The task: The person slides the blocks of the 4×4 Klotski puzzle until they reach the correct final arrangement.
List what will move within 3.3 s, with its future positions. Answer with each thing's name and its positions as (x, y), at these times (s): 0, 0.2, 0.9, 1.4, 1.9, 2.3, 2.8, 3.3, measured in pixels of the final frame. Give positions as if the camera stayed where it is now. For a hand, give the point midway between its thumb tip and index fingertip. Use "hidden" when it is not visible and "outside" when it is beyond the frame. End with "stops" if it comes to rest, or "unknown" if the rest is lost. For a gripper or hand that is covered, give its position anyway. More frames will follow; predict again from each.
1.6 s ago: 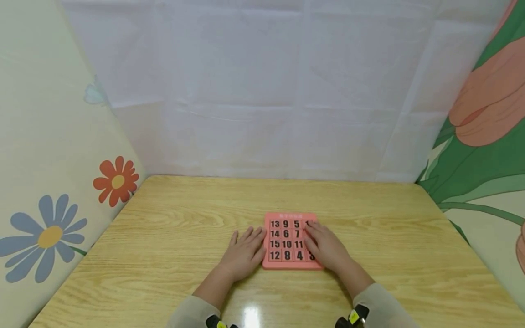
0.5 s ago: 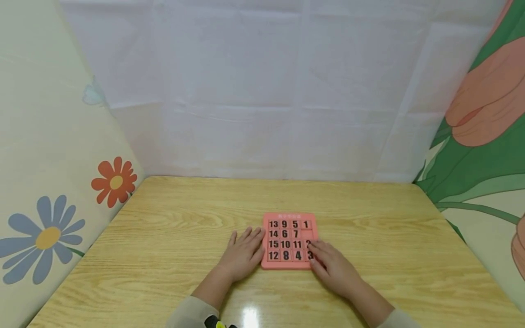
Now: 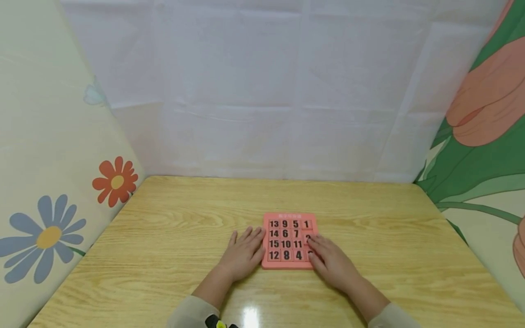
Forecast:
pink number tile 3: (310, 255) (310, 255) (310, 255) (310, 255) (310, 255) (310, 252) (309, 245) (309, 244)
right hand: (291, 246) (290, 243) (289, 240) (290, 244) (292, 263) (293, 262) (291, 254) (290, 251)

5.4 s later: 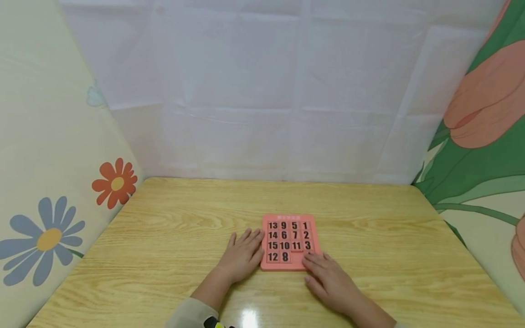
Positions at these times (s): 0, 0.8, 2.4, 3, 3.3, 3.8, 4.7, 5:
pink number tile 8: (285, 257) hidden (297, 254) hidden hidden hidden hidden hidden
pink number tile 12: (273, 257) (272, 256) (285, 256) hidden hidden hidden hidden hidden
pink number tile 14: (273, 235) (273, 235) (273, 235) (273, 235) (273, 235) (273, 235) (271, 243) (271, 246)
pink number tile 15: (273, 245) (273, 245) (273, 245) (273, 245) (273, 245) (273, 245) (272, 254) (271, 257)
right hand: (285, 267) (254, 266) (264, 267) (260, 250) (259, 240) (254, 232) unknown

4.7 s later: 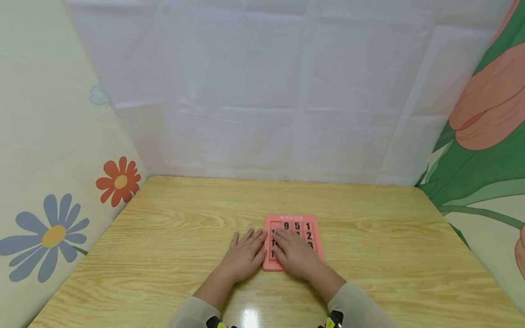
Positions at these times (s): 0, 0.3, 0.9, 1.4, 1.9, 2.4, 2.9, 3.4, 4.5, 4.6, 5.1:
pink number tile 1: (308, 226) (308, 226) (308, 226) (308, 226) (308, 225) (303, 225) (298, 225) stops

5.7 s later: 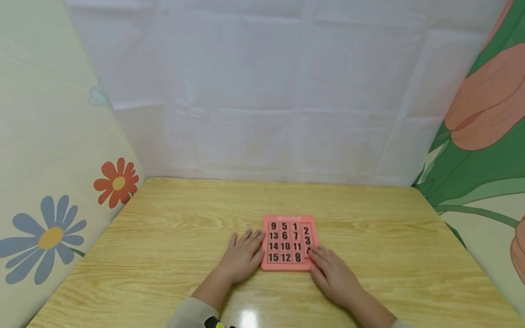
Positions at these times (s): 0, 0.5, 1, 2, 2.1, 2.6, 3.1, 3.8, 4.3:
pink number tile 8: (298, 258) (298, 258) (298, 258) hidden hidden (299, 255) (306, 256) stops
pink number tile 15: (273, 258) (273, 258) (273, 258) (273, 258) (273, 258) (273, 256) (281, 257) (284, 257) hidden

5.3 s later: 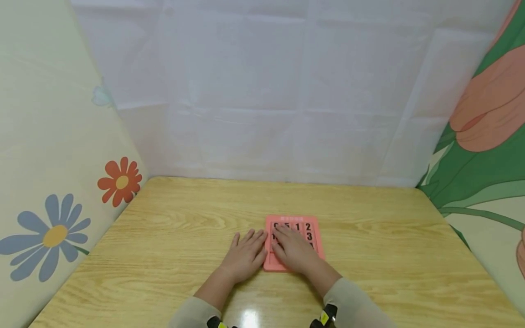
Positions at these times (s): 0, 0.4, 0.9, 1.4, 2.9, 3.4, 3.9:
pink number tile 1: (298, 227) (298, 227) (298, 227) (298, 227) (294, 227) (289, 227) (287, 227)
pink number tile 2: (308, 227) (308, 227) (308, 227) (308, 227) (304, 226) (299, 226) (297, 226)
pink number tile 5: (287, 225) (287, 225) (287, 225) (287, 225) (283, 227) (279, 227) (276, 227)
pink number tile 13: (275, 236) (274, 241) (274, 247) stops

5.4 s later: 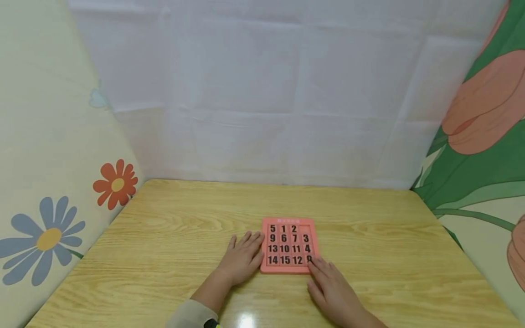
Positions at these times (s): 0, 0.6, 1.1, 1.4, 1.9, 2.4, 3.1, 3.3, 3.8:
pink number tile 8: (309, 260) (308, 254) (308, 250) stops

